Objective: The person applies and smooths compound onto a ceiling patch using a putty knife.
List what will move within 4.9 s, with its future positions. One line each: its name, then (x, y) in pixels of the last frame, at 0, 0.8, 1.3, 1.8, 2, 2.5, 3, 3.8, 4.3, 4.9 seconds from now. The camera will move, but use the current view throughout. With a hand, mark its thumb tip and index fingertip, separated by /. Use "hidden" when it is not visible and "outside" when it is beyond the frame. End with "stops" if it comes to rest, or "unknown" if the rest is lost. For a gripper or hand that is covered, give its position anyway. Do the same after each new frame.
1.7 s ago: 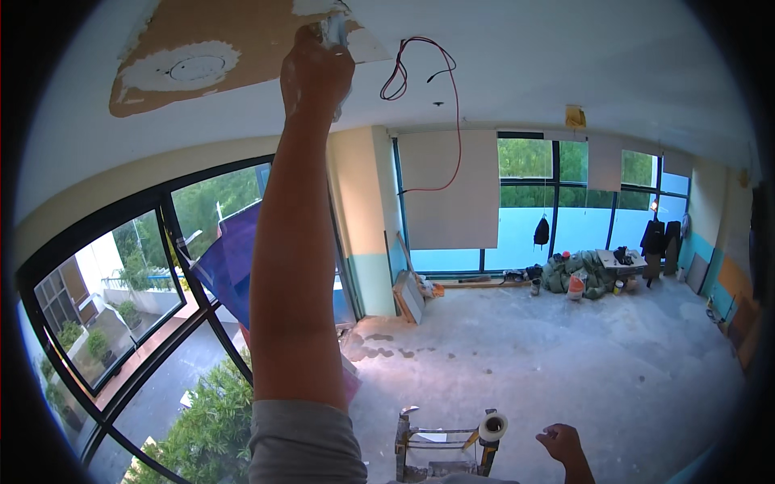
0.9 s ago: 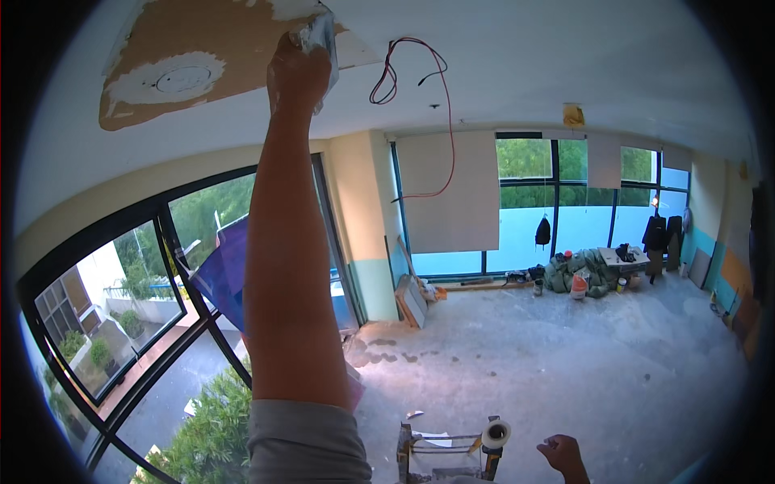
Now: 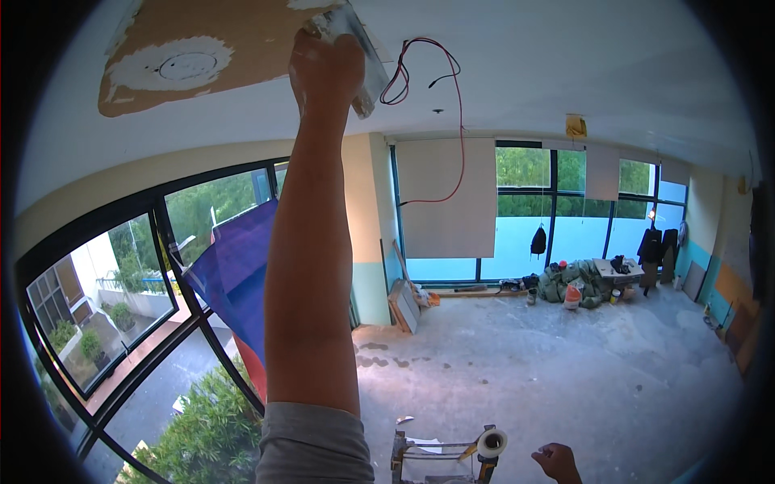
metal plastering trowel (putty knife): (360, 58) (348, 17) (339, 26) (352, 77) (345, 76) (366, 53) (356, 26) (341, 62) (346, 51) (352, 67)
left hand: (345, 37)/(325, 34) (342, 34)/(323, 25) (327, 31)/(312, 21) (344, 73)/(332, 65) (334, 60)/(315, 54) (346, 34)/(325, 38) (363, 36)/(334, 35) (336, 49)/(309, 40) (336, 30)/(319, 23) (341, 49)/(317, 45)

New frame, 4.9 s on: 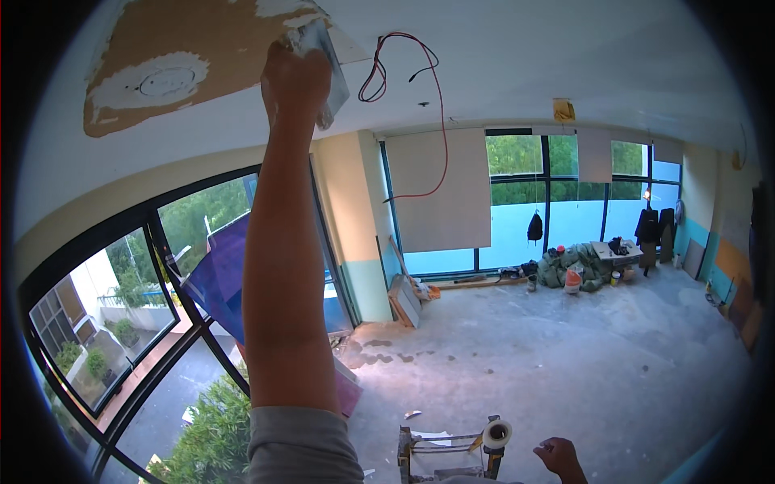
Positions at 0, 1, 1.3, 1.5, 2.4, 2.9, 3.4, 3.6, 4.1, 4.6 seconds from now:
metal plastering trowel (putty knife): (326, 68) (336, 73) (337, 59) (330, 32) (316, 45) (325, 57) (343, 87) (339, 79) (343, 52) (329, 42)
left hand: (312, 51)/(290, 50) (320, 56)/(295, 50) (323, 45)/(300, 43) (337, 40)/(310, 37) (307, 57)/(293, 45) (318, 40)/(297, 35) (332, 76)/(320, 71) (326, 74)/(307, 68) (335, 43)/(308, 44) (328, 56)/(307, 49)

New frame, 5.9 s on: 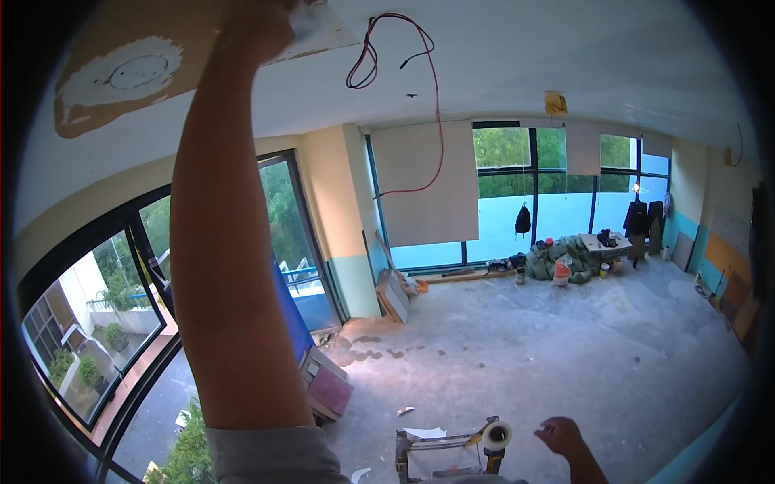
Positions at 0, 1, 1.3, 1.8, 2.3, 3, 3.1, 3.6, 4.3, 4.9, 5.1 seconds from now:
metal plastering trowel (putty knife): (305, 22) hidden hidden hidden (364, 387) (316, 23) (316, 19) (319, 9) (327, 11) (299, 16) (295, 21)
left hand: (281, 23)/(284, 12) (420, 459)/(419, 455) (416, 465)/(417, 462) (419, 468)/(417, 463) (359, 382)/(351, 374) (317, 40)/(294, 37) (324, 34)/(292, 31) (334, 26)/(308, 23) (344, 30)/(321, 26) (282, 28)/(272, 7) (278, 24)/(271, 6)
right hand: (536, 434)/(545, 428) (337, 6)/(365, 20) (334, 7)/(351, 14) (336, 39)/(363, 46) (383, 309)/(401, 303) (534, 460)/(543, 462) (540, 461)/(550, 464) (541, 454)/(550, 458) (538, 460)/(546, 463) (533, 455)/(542, 456) (534, 456)/(543, 457)

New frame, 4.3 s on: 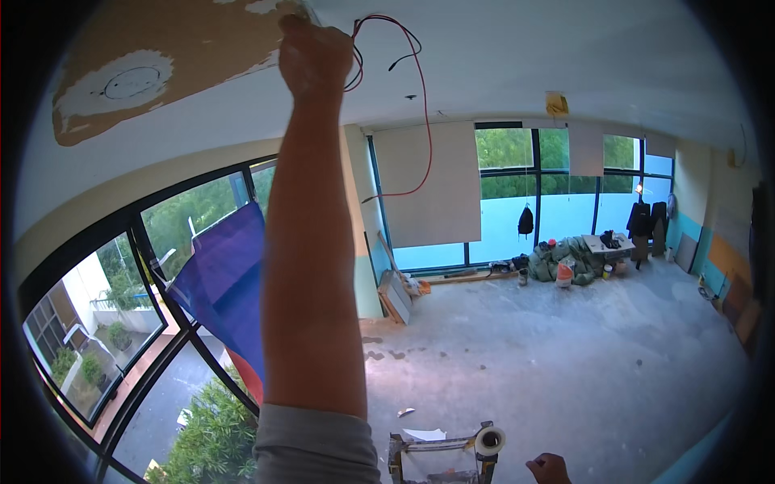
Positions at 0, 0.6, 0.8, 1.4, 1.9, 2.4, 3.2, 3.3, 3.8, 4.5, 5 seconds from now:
metal plastering trowel (putty knife): (305, 15) (277, 22) (274, 27) (284, 8) (272, 32) (298, 21) outside outside outside outside (356, 475)
left hand: (323, 33)/(300, 30) (260, 35)/(251, 14) (257, 30)/(251, 12) (259, 16)/outside (247, 43)/(256, 28) (273, 33)/(286, 14) outside/(368, 483) outside outside outside (353, 477)/(347, 470)
right hand: (530, 465)/(539, 469) (525, 461)/(534, 461) (527, 461)/(535, 463) (526, 460)/(536, 459) (518, 441)/(527, 441) (516, 430)/(525, 431) (512, 458)/(521, 443) (504, 464)/(514, 447) outside/(459, 482) outside/(403, 479) outside/(364, 463)

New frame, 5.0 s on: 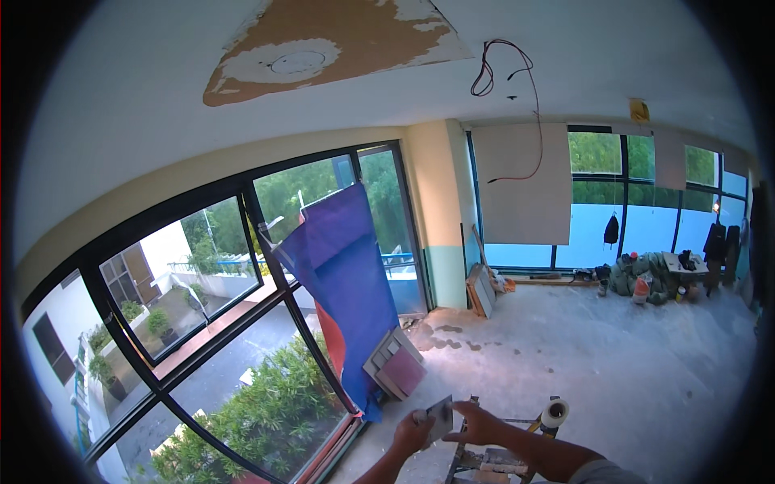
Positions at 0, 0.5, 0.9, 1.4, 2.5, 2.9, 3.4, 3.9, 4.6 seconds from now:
metal plastering trowel (putty knife): (438, 420) (387, 163) (398, 32) (409, 24) (401, 30) (417, 22) (508, 277) (481, 309) (460, 51)
left hand: (434, 422)/(428, 417) (371, 152)/(353, 146) outside outside outside (410, 13)/(389, 8) (517, 248)/(493, 244) (487, 359)/(474, 350) (439, 452)/(431, 449)
right hand: (446, 442)/(450, 407) (451, 420)/(453, 381) (497, 429)/(507, 393) (513, 436)/(527, 404) (516, 441)/(528, 414) (525, 443)/(537, 420) (524, 401)/(540, 368) (482, 343)/(478, 321) (466, 73)/(471, 63)

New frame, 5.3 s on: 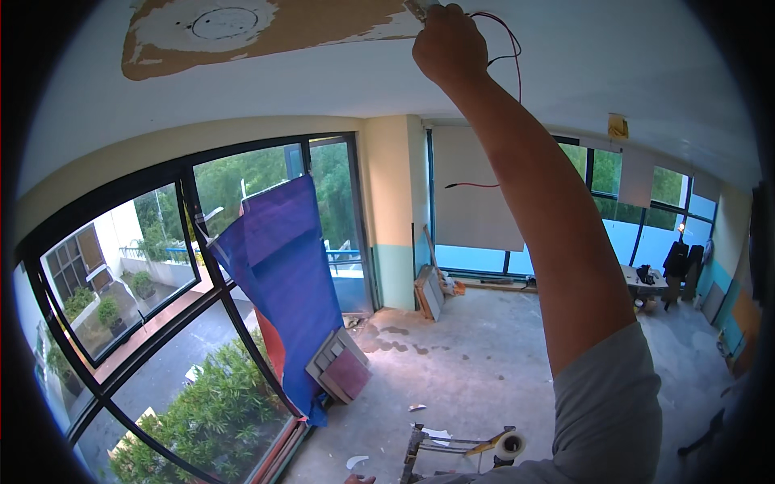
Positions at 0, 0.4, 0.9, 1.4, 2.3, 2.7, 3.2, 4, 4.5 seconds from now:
metal plastering trowel (putty knife): (421, 10) (439, 5) (428, 11) (442, 49) (393, 35) (421, 32) hidden hidden hidden
left hand: (375, 479)/(362, 478) outside outside unknown
right hand: (436, 30)/(440, 19) (447, 12)/(451, 5) (433, 28)/(437, 19) (447, 75)/(440, 53) (406, 66)/(409, 57) (427, 56)/(433, 48) (441, 38)/(449, 29) unknown

